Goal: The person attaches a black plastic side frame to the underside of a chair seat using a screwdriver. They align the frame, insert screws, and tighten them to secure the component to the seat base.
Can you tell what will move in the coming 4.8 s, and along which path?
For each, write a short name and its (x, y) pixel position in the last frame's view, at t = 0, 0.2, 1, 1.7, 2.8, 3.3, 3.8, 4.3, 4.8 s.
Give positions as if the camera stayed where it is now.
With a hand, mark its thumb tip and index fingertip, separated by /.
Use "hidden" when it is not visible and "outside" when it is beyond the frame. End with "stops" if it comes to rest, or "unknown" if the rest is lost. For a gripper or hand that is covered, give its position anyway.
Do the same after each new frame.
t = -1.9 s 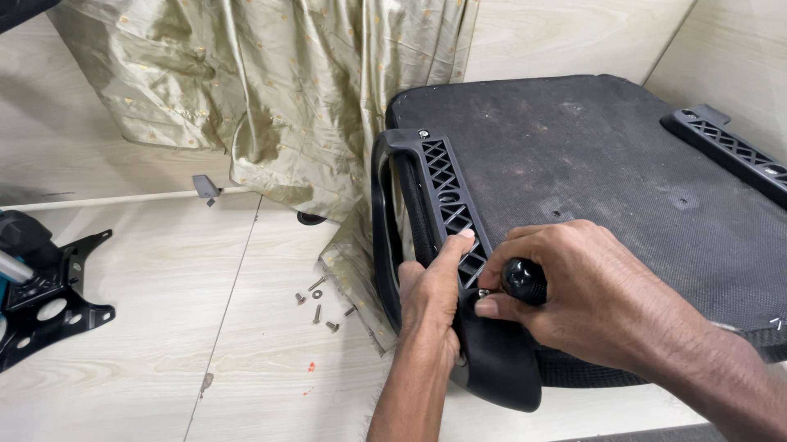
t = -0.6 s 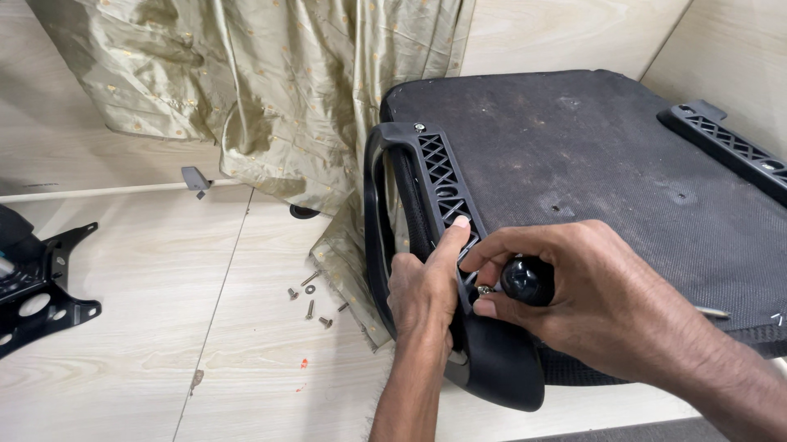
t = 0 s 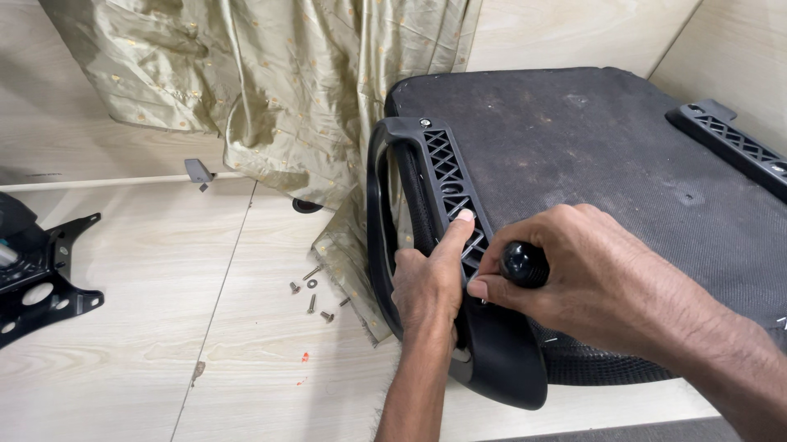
black-handled screwdriver: (523, 264) (508, 279) (626, 91) (548, 120) (539, 117) (544, 127) (558, 127) (571, 124) (566, 122)
right hand: (492, 294)/(500, 291) (483, 311)/(490, 304) (627, 39)/outside (526, 59)/outside (558, 58)/outside (538, 56)/outside (575, 70)/outside (587, 34)/outside (598, 38)/outside

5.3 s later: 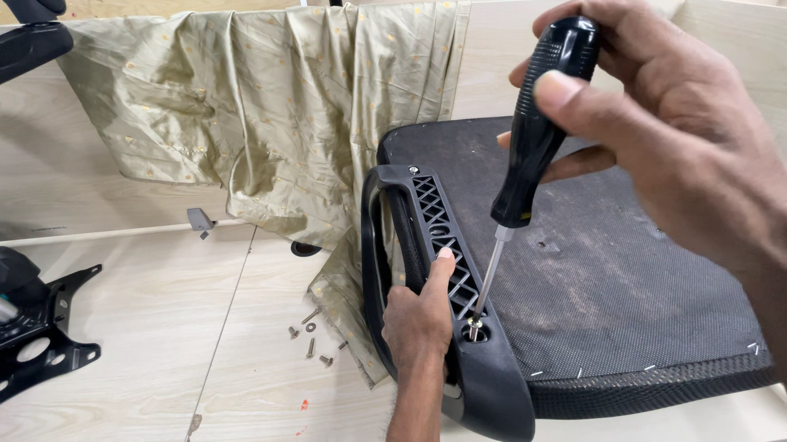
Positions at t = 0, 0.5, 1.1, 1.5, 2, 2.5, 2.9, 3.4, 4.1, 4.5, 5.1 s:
black-handled screwdriver: (524, 176) (505, 179) (526, 178) (511, 180) (522, 175) (507, 181) (529, 194) (572, 232) (505, 235) (503, 240) (510, 235)
silver screw: (475, 327) (470, 328) (474, 328) (472, 328) (473, 322) (476, 329) (502, 354) (561, 406) (480, 394) (485, 409) (490, 407)
left hand: (444, 254)/(439, 291) (444, 257)/(432, 291) (445, 254)/(430, 290) (443, 253)/(434, 291) (441, 253)/(442, 291) (441, 253)/(439, 291) (448, 258)/(418, 293) (452, 266)/(411, 298) (437, 264)/(414, 301) (438, 266)/(419, 299) (439, 265)/(422, 300)
right hand: (550, 88)/(541, 31) (511, 121)/(508, 25) (494, 131)/(515, 13) (479, 147)/(510, 27) (511, 95)/outside (480, 117)/(503, 33) (500, 142)/(532, 28) (582, 178)/outside (500, 183)/(542, 25) (537, 184)/(530, 41) (533, 179)/(536, 31)

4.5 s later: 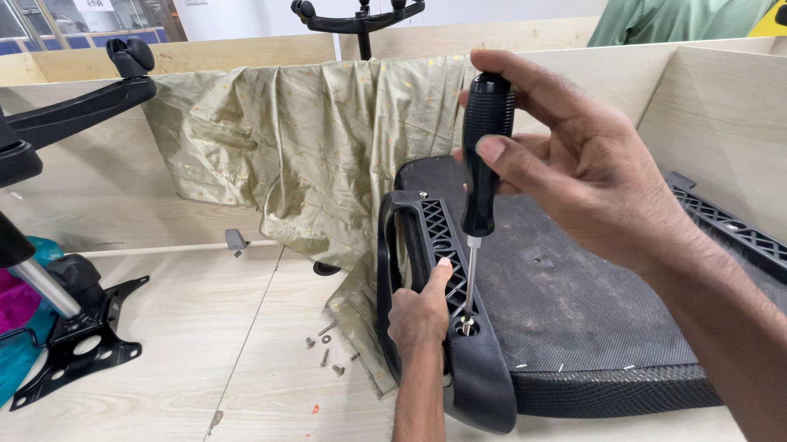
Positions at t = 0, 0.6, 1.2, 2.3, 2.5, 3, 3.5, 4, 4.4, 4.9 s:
black-handled screwdriver: (481, 199) (485, 195) (476, 199) (490, 201) (491, 198) (494, 198) (497, 201) (483, 199) (495, 203) (496, 205)
right hand: (498, 153)/(494, 67) (494, 149)/(498, 61) (465, 158)/(477, 77) (465, 154)/(482, 78) (473, 137)/(482, 73) (489, 125)/(490, 73) (474, 141)/(484, 80) (479, 133)/(478, 74) (470, 142)/(485, 83) (472, 151)/(488, 93)

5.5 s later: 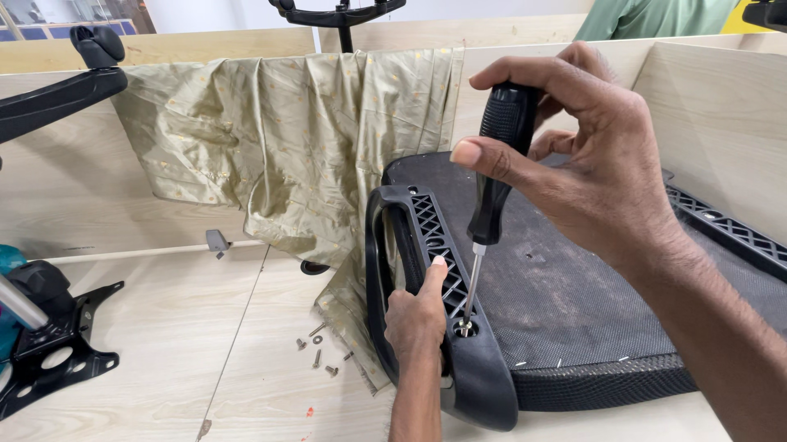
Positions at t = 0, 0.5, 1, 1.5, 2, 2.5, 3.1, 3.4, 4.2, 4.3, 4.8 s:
right hand: (463, 156)/(478, 84) (468, 149)/(484, 85) (465, 156)/(480, 90) (486, 147)/(497, 67) (508, 150)/(488, 73) (495, 149)/(474, 76) (493, 140)/(474, 74) (467, 161)/(485, 97) (518, 117)/(484, 83) (517, 118)/(484, 82) (507, 122)/(486, 90)

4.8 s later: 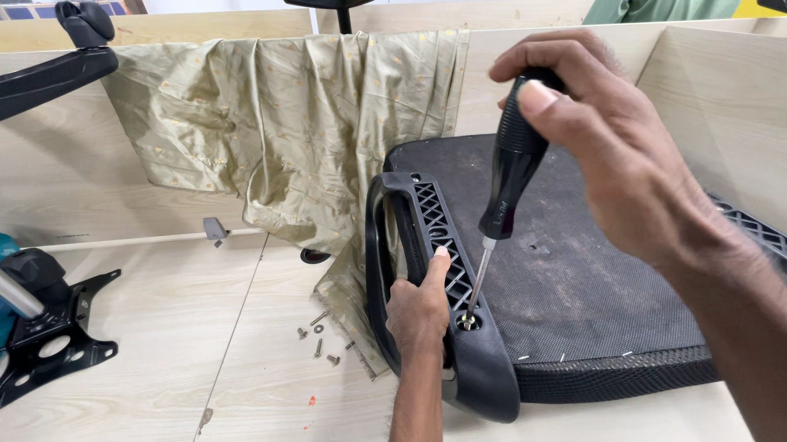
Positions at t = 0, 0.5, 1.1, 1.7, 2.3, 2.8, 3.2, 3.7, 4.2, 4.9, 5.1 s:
left hand: (443, 253)/(429, 285) (446, 253)/(429, 288) (460, 236)/(452, 252) (459, 241)/(436, 269) (461, 238)/(428, 273) stops
right hand: (523, 107)/(500, 73) (484, 138)/(493, 82) (506, 116)/(490, 70) (520, 116)/(486, 54) (516, 144)/(503, 76) (524, 133)/(505, 69) (495, 147)/(514, 92) (497, 134)/(512, 92) (490, 153)/(505, 96) (514, 127)/(502, 79) (543, 121)/(505, 77)

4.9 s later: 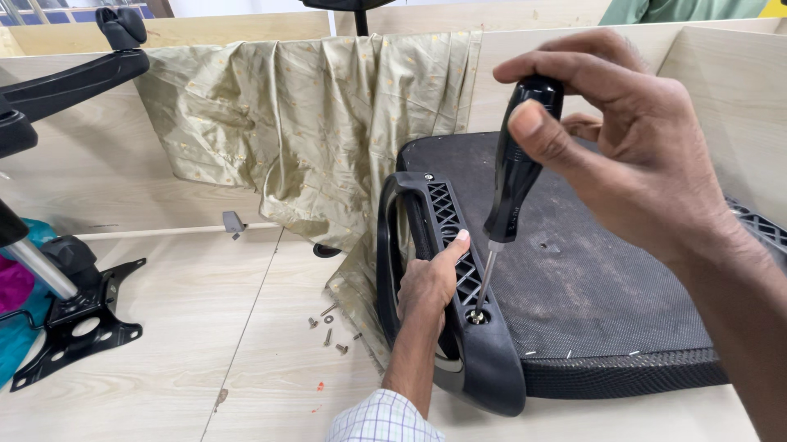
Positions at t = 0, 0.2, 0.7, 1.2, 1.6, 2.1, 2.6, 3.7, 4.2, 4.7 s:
right hand: (513, 124)/(503, 77) (541, 118)/(506, 76) (516, 132)/(506, 86) (505, 140)/(504, 89) (508, 140)/(521, 100) (526, 141)/(511, 85) (567, 103)/(530, 74) (487, 136)/(505, 115) (498, 132)/(519, 101) (527, 123)/(507, 96)

